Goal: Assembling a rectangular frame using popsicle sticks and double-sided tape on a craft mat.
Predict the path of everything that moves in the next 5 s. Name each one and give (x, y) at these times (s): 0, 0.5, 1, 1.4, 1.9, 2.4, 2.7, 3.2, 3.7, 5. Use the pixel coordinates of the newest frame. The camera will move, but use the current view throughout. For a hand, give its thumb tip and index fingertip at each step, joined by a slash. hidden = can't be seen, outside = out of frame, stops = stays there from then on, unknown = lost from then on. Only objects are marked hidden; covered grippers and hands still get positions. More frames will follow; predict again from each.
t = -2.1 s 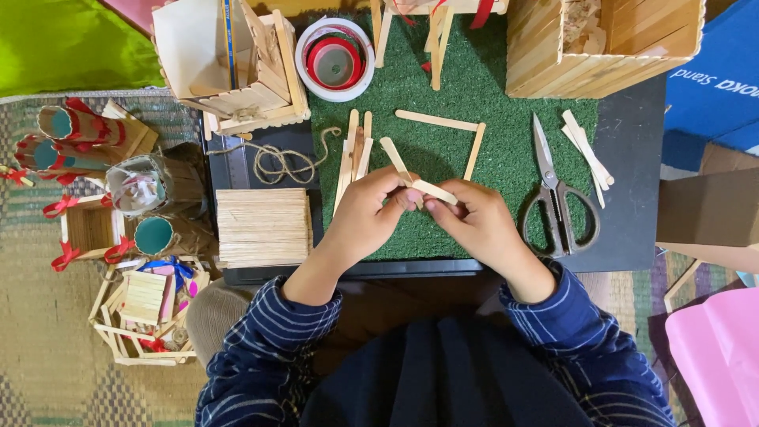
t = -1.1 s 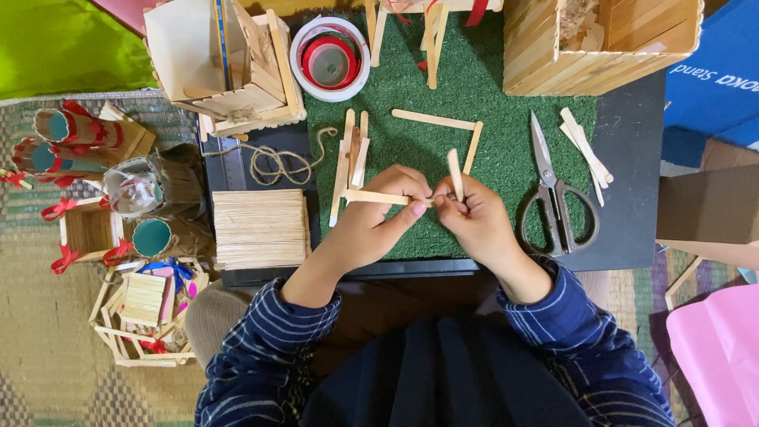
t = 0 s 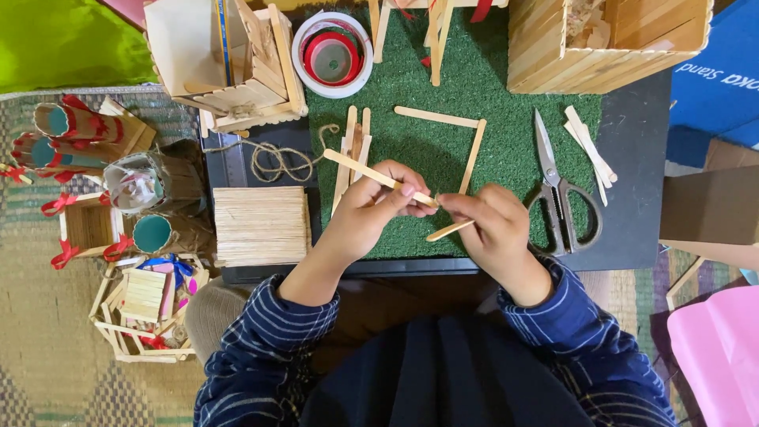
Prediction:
wooden popsicle stick: (379, 178) (379, 184) (378, 176) (384, 178) (387, 188) (377, 174) (395, 142) (420, 150) (420, 150) (388, 118)
wooden popsicle stick: (460, 225) (450, 239) (440, 239) (479, 211) (483, 186) (483, 174) (454, 200) (439, 208) (438, 208) (441, 178)
left hand: (413, 188)/(421, 189) (417, 194)/(425, 197) (420, 206)/(414, 188) (429, 217)/(415, 189) (436, 215)/(428, 198) (424, 200)/(428, 194) (407, 183)/(414, 162) (414, 191)/(426, 166) (415, 191)/(427, 163) (392, 179)/(393, 139)
right hand: (452, 201)/(442, 197) (457, 205)/(438, 205) (445, 204)/(435, 213) (448, 210)/(436, 205) (451, 212)/(432, 202) (489, 189)/(467, 177) (459, 200)/(449, 196) (438, 208)/(438, 205) (439, 206)/(437, 205) (511, 168)/(480, 159)

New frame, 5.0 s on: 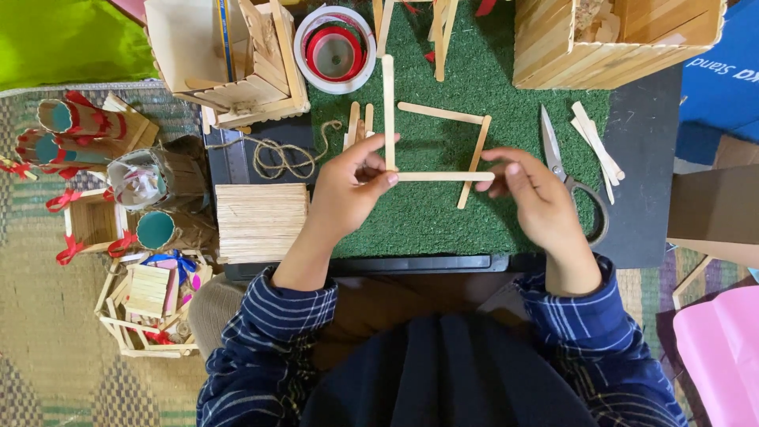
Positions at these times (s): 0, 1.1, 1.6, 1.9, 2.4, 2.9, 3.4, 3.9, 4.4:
wooden popsicle stick: (389, 115) (413, 108) (417, 106) (409, 117) (407, 135) stops
wooden popsicle stick: (442, 177) (441, 177) (444, 177) (430, 186) (426, 192) (436, 196) stops
white double-sided tape roll: (334, 49) (334, 49) (334, 49) (334, 49) (334, 49) (330, 46) (460, 166) (439, 185) (422, 181)
left hand: (394, 177)/(395, 136) (395, 171)/(396, 137) (382, 159)/(397, 145) (390, 170)/(393, 154) (347, 123)/(348, 90) (339, 81)/(340, 64) (403, 186)/(425, 196) (397, 190)/(419, 159) (435, 204)/(444, 196)
right hand: (515, 166)/(483, 157) (470, 186)/(467, 178) (472, 183)/(471, 177) (461, 201)/(461, 193) (460, 194)/(460, 183) (461, 194)/(463, 178) (486, 167)/(486, 130) (486, 168)/(473, 156) (467, 185)/(456, 167)

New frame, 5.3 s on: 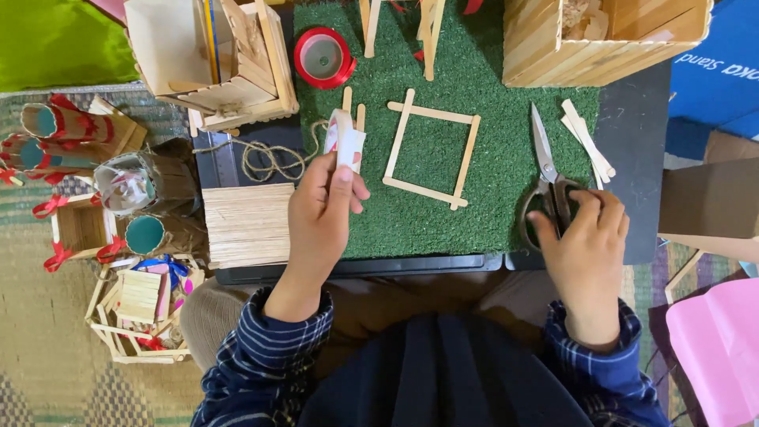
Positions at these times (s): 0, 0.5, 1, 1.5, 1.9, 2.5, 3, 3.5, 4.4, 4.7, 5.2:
white double-sided tape roll: (343, 145) (366, 153) (373, 159) (393, 179) (399, 189) (399, 189) (372, 170) (365, 168) (395, 184) stops
gray-handled scissors: (549, 177) (513, 212) (492, 236) (469, 240) (466, 241) (465, 239) (471, 230) (448, 246) (465, 234) (466, 234) (486, 224)
small white piece of tape: hidden hidden hidden hidden hidden hidden (427, 182) (391, 210) hidden hidden hidden
left hand: (344, 168)/(361, 161) (361, 178)/(379, 173) (363, 182)/(380, 161) (382, 196)/(398, 173) (393, 208)/(402, 180) (395, 208)/(404, 179) (380, 194)/(403, 187) (395, 204)/(402, 204) (393, 210)/(381, 152) (391, 210)/(383, 154) (390, 213)/(384, 159)
right hand: (530, 215)/(578, 198) (511, 251)/(518, 224) (476, 286)/(485, 253) (472, 320)/(460, 253) (475, 322)/(460, 255) (488, 321)/(472, 262) (472, 313)/(484, 249) (450, 311)/(472, 253) (461, 314)/(473, 241) (465, 314)/(475, 246) (480, 298)/(499, 244)

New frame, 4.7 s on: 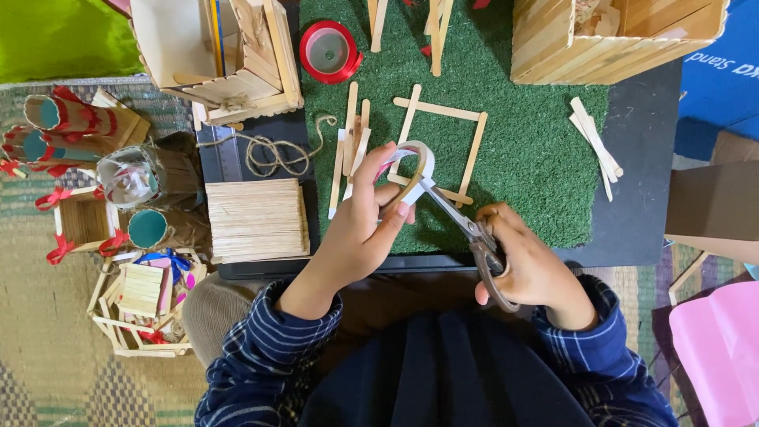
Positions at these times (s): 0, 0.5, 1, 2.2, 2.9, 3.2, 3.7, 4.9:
wooden popsicle stick: (406, 128) (406, 128) (406, 128) (406, 128) (406, 128) (406, 128) (411, 121) (385, 131)
wooden popsicle stick: (440, 191) (440, 191) (440, 191) (440, 191) (440, 191) (440, 191) (440, 191) (425, 186)
white double-sided tape roll: (402, 178) (397, 178) (358, 204) stops
gray-handled scissors: (473, 230) (493, 220) (480, 213) (525, 181) (522, 171) stops
small white piece of tape: hidden hidden (399, 162) (381, 137) (386, 131) (380, 101) (386, 107) (360, 88)
small white piece of tape: hidden (451, 163) (437, 164) (418, 175) (423, 173) (463, 127) (467, 89) (428, 124)
left hand: (399, 205)/(392, 147) (398, 208)/(393, 152) (395, 233)/(396, 163) (391, 176)/(380, 131) (394, 178)/(384, 125) (392, 152)/(379, 103) (399, 158)/(386, 107) (391, 140)/(358, 86)
right hand: (470, 311)/(481, 243) (485, 295)/(505, 241) (462, 271)/(506, 227) (519, 208)/(550, 199) (431, 173)/(434, 169) (472, 130)/(470, 128) (478, 132)/(471, 93) (441, 191)/(432, 130)

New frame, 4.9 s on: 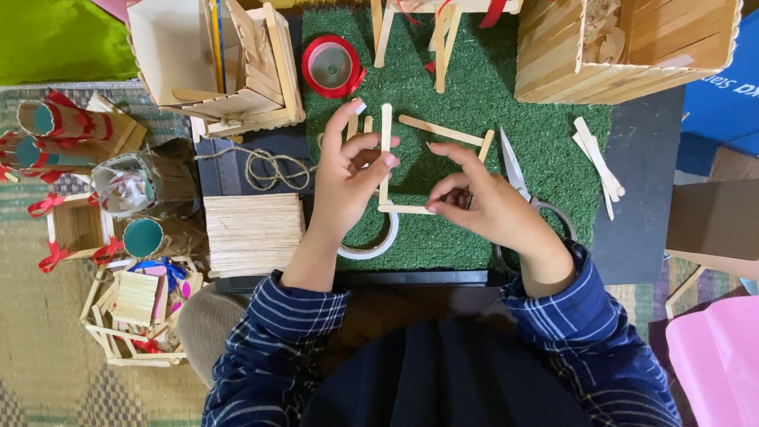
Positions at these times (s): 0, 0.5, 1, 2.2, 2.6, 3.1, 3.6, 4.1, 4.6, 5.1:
wooden popsicle stick: (385, 154) (408, 130) (375, 165) (403, 223) (403, 218) (406, 212) (414, 216) (413, 220) (404, 217) (406, 225)
wooden popsicle stick: (425, 210) (436, 190) (417, 219) (380, 273) (387, 266) (401, 266) (402, 265) (403, 281) (396, 282) (380, 275)
small white piece of tape: (361, 108) (376, 122) (338, 104) (423, 157) (426, 160) (417, 156) (428, 166) (422, 163) (418, 157) (424, 161)
small white piece of tape: (428, 145) (458, 125) (421, 159) (436, 192) (442, 183) (444, 175) (449, 186) (452, 190) (443, 184) (450, 191)
left hand: (391, 161)/(358, 105) (399, 177)/(374, 114) (378, 152)/(333, 98) (413, 214)/(425, 153) (416, 211)/(428, 160) (420, 204)/(421, 151) (428, 209)/(430, 164) (430, 214)/(426, 158) (423, 211)/(424, 154) (422, 219)/(430, 159)
right hand: (440, 211)/(432, 151) (449, 191)/(462, 130) (430, 221)/(426, 165) (443, 196)/(446, 196) (445, 185)/(451, 182) (472, 173)/(474, 169) (449, 183)/(449, 180) (458, 184)/(449, 181) (444, 186)/(439, 174) (448, 193)/(443, 191)

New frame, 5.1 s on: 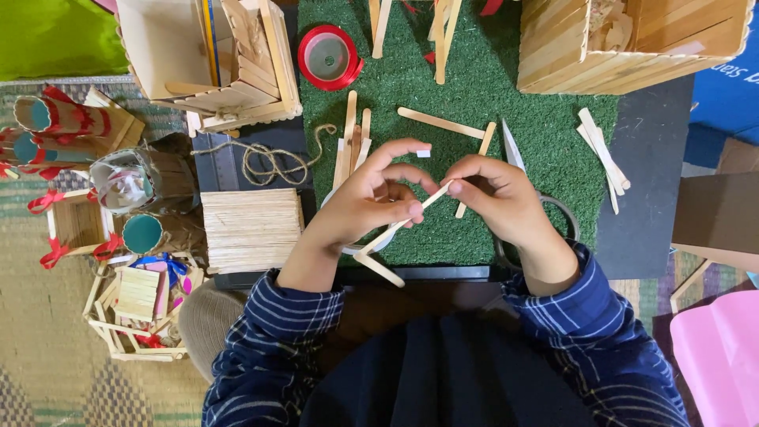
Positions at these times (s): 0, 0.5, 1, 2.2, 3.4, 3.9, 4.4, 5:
wooden popsicle stick: (406, 218) (401, 222) (416, 260) (419, 257) (411, 245) (380, 189) (368, 168) (387, 177)
wooden popsicle stick: (379, 269) (368, 254) (357, 291) (397, 308) (401, 316) (389, 264) (399, 237) (405, 239)
wooden popsicle stick: (441, 122) (441, 122) (441, 122) (441, 122) (441, 122) (441, 122) (440, 119) (448, 146)
small white piece of tape: (423, 153) (428, 164) (441, 208) (442, 206) (433, 186) (383, 128) (354, 113) (384, 120)
small white piece of tape: (451, 184) (452, 195) (467, 233) (469, 225) (457, 208) (412, 141) (383, 115) (408, 135)
left hand: (422, 213)/(430, 150) (425, 219)/(436, 159) (435, 263)/(448, 203) (439, 252)/(448, 199) (431, 234)/(441, 182) (395, 172)/(391, 128) (375, 145)/(357, 106) (395, 163)/(384, 115)
right hand: (449, 186)/(444, 184) (453, 192)/(449, 185) (472, 231)/(466, 227) (478, 222)/(482, 211) (510, 220)/(507, 223) unknown

